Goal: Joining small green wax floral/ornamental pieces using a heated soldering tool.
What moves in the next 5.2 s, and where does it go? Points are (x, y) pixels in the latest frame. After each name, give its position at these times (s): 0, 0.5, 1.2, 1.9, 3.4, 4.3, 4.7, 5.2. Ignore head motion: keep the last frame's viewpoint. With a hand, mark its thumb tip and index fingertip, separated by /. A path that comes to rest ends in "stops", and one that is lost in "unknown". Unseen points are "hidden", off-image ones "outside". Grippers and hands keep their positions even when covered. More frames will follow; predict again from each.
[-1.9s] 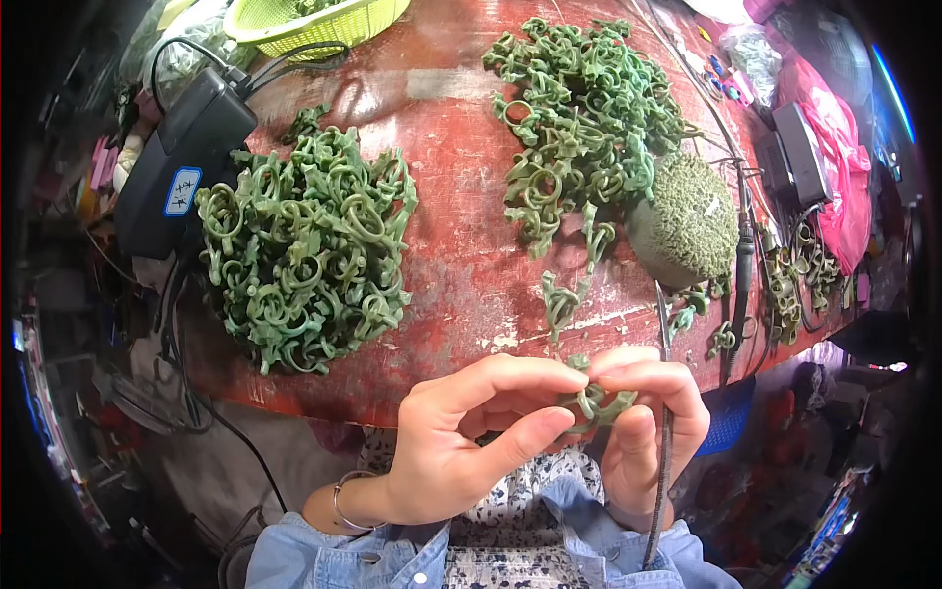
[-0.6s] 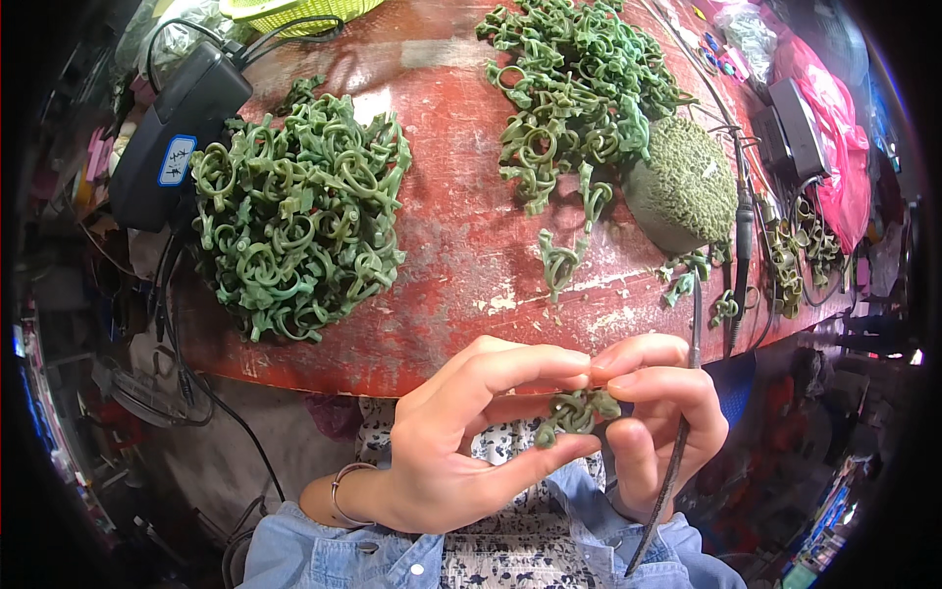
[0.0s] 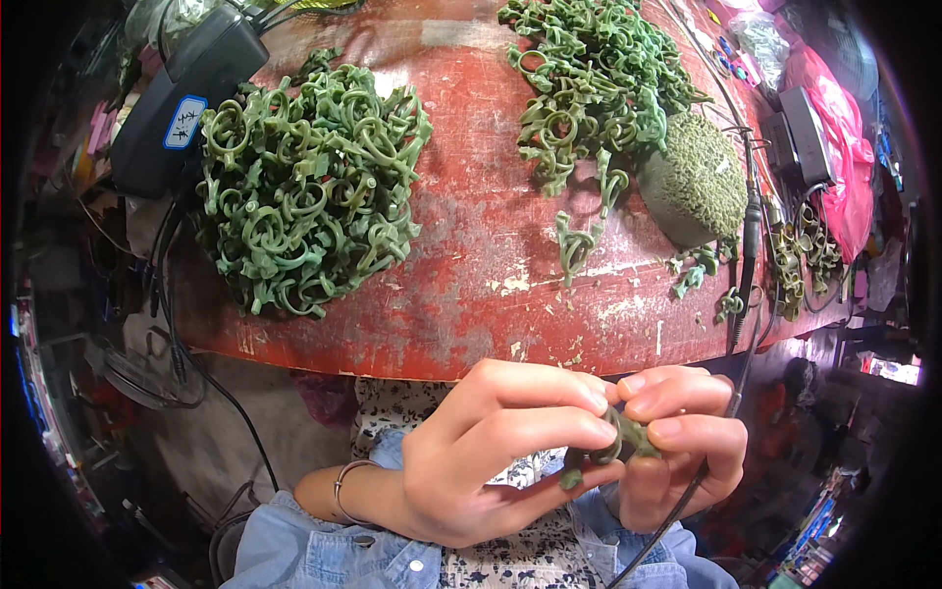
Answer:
green wax ring cluster: (612, 442) (605, 454) (602, 449) (589, 437) (593, 443) (583, 422) (583, 414) (594, 406)
flat metal scraper blade: (702, 471) (698, 492) (691, 501) (675, 497) (685, 495) (679, 488) (687, 491) (691, 484)
left hand: (605, 471)/(597, 425) (599, 477)/(572, 465) (586, 472)/(571, 449) (586, 450)/(568, 421) (592, 464)/(588, 406) (595, 465)/(583, 389) (602, 464)/(584, 378) (604, 452)/(590, 355)
right hand: (612, 462)/(662, 421) (600, 510)/(655, 462) (601, 478)/(647, 457) (595, 462)/(633, 436) (603, 495)/(639, 456) (604, 486)/(623, 444) (646, 534)/(637, 455) (689, 510)/(659, 442)

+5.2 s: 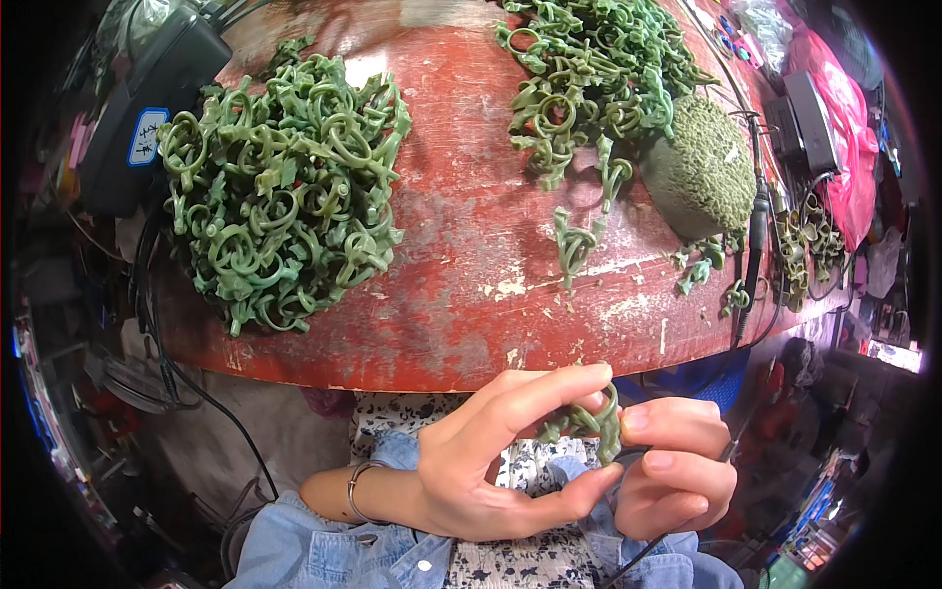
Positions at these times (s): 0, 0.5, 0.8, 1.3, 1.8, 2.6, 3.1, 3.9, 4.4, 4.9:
green wax ring cluster: (592, 420) (608, 430) (611, 434) (604, 434) (608, 440) (560, 339) (558, 331) (554, 319) (564, 326) (561, 324)
flat metal scraper blade: (692, 501) (711, 476) (712, 483) (709, 483) (711, 469) (749, 274) (747, 362) (716, 363) (703, 414) (675, 411)
black soldering iron: (760, 221) (760, 221) (760, 221) (760, 221) (760, 221) (755, 197) (745, 279) (717, 294) (682, 374) (638, 382)
left hand: (603, 462)/(587, 366) (621, 480)/(608, 387) (622, 481)/(614, 385) (609, 467)/(615, 383) (605, 480)/(610, 399) (555, 374)/(568, 308) unknown
right hand: (689, 527)/(660, 457) (679, 483)/(669, 438) (673, 489)/(666, 451) (666, 488)/(662, 452) (700, 491)/(668, 447) (761, 212)/(771, 203) (732, 301)/(756, 283) (701, 309)/(725, 329) (643, 391)/(686, 368) (598, 407)/(645, 373)

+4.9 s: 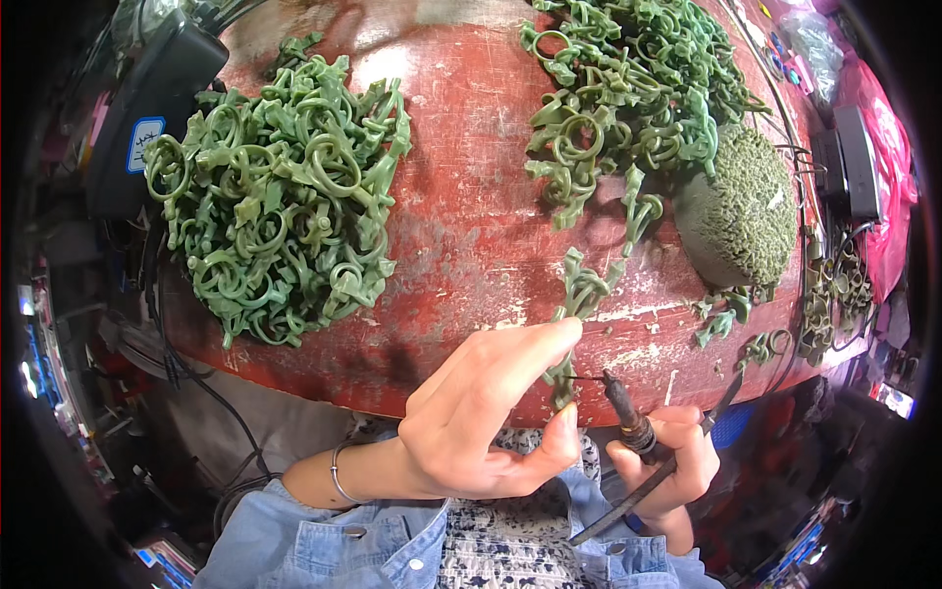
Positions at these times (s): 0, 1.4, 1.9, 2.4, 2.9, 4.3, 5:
flat metal scraper blade: (670, 465) (668, 466) (668, 467) (669, 466) (668, 465) (697, 470) (678, 459)
black soldering iron: (637, 433) (635, 428) (636, 431) (634, 431) (632, 428) (680, 433) (644, 424)
right hand: (593, 448)/(648, 422) (591, 448)/(647, 420) (592, 449)/(647, 421) (589, 449)/(646, 422) (590, 448)/(646, 420) (641, 431)/(690, 428) (605, 436)/(660, 416)

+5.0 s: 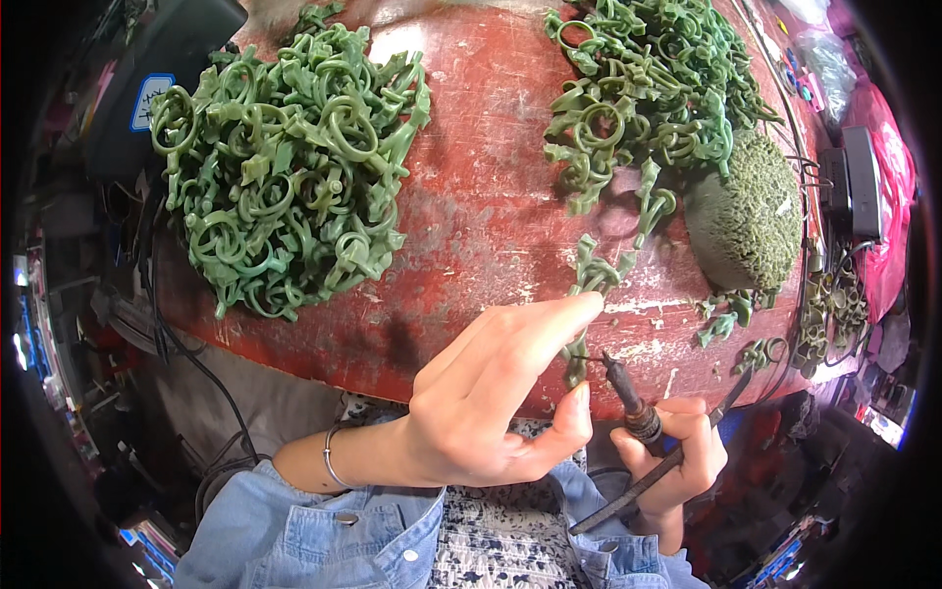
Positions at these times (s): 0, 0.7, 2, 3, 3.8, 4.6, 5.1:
flat metal scraper blade: (673, 459) (675, 458) (731, 439) (668, 467) (671, 465) (677, 464) (685, 462)
black soldering iron: (643, 421) (645, 421) (744, 363) (641, 424) (645, 426) (654, 424) (670, 416)
left hand: (567, 380)/(580, 293) (571, 380)/(579, 293) (569, 382)/(579, 292) (571, 385)/(582, 300) (570, 384)/(582, 295) (562, 386)/(577, 296) (564, 406)/(575, 318)
right hand: (601, 433)/(657, 416) (602, 431)/(656, 415) (728, 376)/(738, 390) (596, 443)/(656, 415) (602, 443)/(658, 415) (613, 441)/(661, 419) (643, 433)/(674, 419)

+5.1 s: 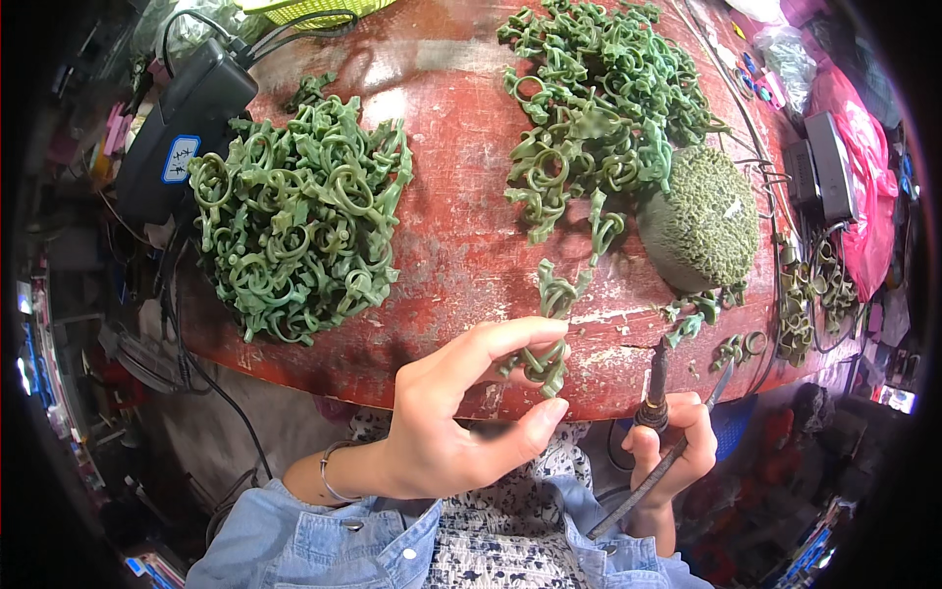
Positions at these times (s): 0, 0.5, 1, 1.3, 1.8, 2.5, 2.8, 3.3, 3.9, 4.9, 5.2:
flat metal scraper blade: (671, 455) (652, 459) (677, 457) (709, 432) (708, 431) (703, 426) (705, 422) (682, 468) (652, 459) stops
black soldering iron: (652, 414) (623, 428) (669, 407) (714, 363) (715, 365) (701, 365) (701, 362) (671, 424) (624, 426) stops
left hand: (540, 403)/(542, 327) (540, 391)/(546, 327) (543, 395)/(549, 325) (550, 399)/(551, 328) (555, 394)/(558, 323) (547, 381)/(543, 322) (545, 379)/(538, 318) (558, 383)/(557, 319) stops
right hand: (626, 431)/(658, 418) (587, 447)/(635, 421) (641, 419)/(672, 412) (693, 376)/(712, 390) (693, 373)/(716, 389) (673, 379)/(707, 390) (672, 378)/(706, 386) (642, 437)/(679, 422) (585, 444)/(632, 421) stops

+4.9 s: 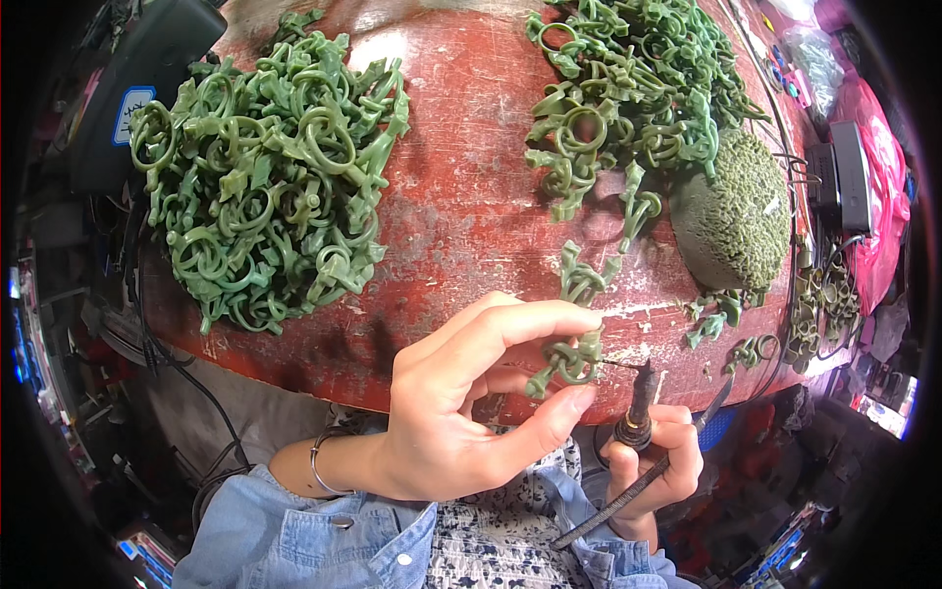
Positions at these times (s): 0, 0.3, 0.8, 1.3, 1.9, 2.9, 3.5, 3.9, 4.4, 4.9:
green wax ring cluster: (567, 362) (570, 361) (571, 361) (576, 363) (583, 362) (555, 349) (567, 346) (553, 346) (553, 345) (570, 340)
flat metal scraper blade: (658, 467) (656, 468) (652, 470) (653, 469) (654, 470) (707, 432) (709, 448) (708, 426) (707, 421) (677, 466)
black soldering iron: (633, 428) (630, 428) (632, 431) (628, 433) (628, 432) (719, 363) (725, 377) (707, 361) (707, 357) (657, 423)
left hand: (563, 390)/(569, 315) (564, 390)/(570, 317) (567, 393)/(572, 315) (568, 393)/(570, 314) (568, 383)/(575, 315) (568, 385)/(574, 311) (565, 376)/(578, 311) (545, 373)/(564, 307) (542, 367)/(560, 303) (564, 369)/(583, 299)
right hand: (596, 446)/(640, 425) (590, 444)/(639, 423) (586, 445)/(637, 424) (582, 446)/(638, 422) (581, 446)/(638, 425) (697, 379)/(722, 395) (695, 385)/(721, 401) (678, 381)/(711, 392) (677, 374)/(709, 387) (630, 435)/(667, 419)

